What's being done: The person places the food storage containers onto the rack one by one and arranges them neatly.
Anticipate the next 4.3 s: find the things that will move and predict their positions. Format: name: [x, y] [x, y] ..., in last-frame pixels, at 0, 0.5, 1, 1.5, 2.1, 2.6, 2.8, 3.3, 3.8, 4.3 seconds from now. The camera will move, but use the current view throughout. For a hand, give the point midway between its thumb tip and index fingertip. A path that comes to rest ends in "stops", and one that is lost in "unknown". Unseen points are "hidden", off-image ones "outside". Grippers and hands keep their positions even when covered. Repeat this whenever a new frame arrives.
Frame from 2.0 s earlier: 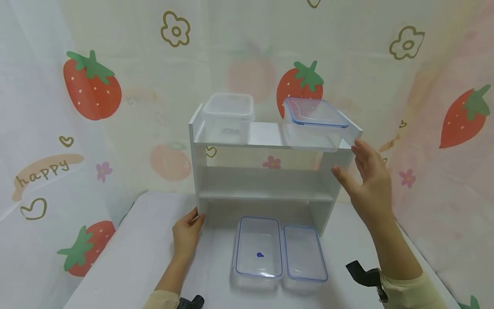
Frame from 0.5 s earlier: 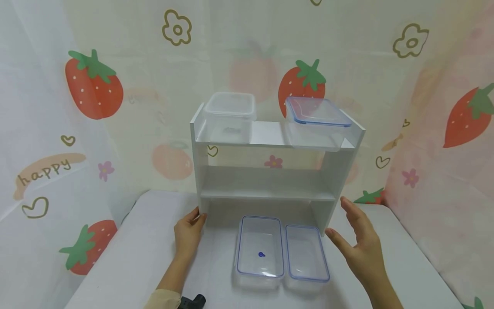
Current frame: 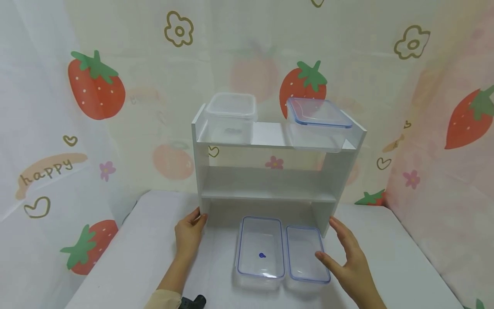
small clear container with blue-rimmed lid: [306, 257] [306, 257] [306, 257] [306, 257] [306, 256] [307, 256] [308, 255] [313, 253] [318, 251] [316, 249]
right hand: [315, 231] [311, 241] [307, 251] [301, 260] [301, 262] [302, 259] [303, 259] [308, 256] [314, 254] [313, 255]

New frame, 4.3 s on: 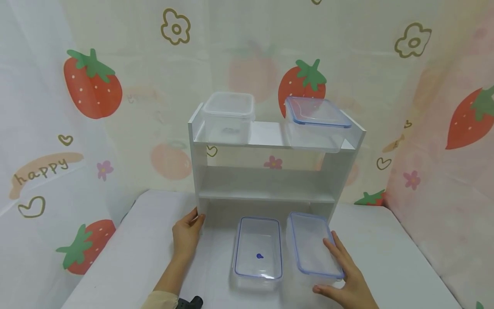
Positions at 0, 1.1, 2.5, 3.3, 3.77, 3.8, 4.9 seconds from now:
small clear container with blue-rimmed lid: [313, 251] [295, 241] [261, 207] [246, 193] [241, 186] [240, 186] [229, 176]
right hand: [311, 256] [295, 249] [262, 212] [247, 199] [241, 191] [241, 191] [229, 181]

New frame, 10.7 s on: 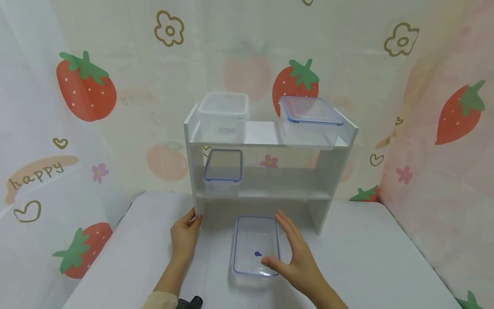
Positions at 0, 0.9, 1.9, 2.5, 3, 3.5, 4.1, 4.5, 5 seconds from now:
right hand: [264, 231] [271, 246] [265, 260] [262, 260] [260, 258] [260, 255] [260, 254] [261, 255] [263, 256]

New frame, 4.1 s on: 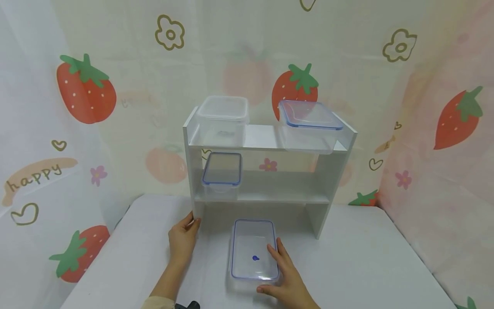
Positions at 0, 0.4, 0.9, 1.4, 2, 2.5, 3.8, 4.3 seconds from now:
large clear container with blue valve on lid: [255, 254] [256, 255] [257, 256] [259, 257] [264, 254] [268, 250] [284, 224] [291, 214]
right hand: [258, 259] [260, 260] [262, 260] [264, 262] [270, 259] [275, 256] [293, 233] [300, 222]

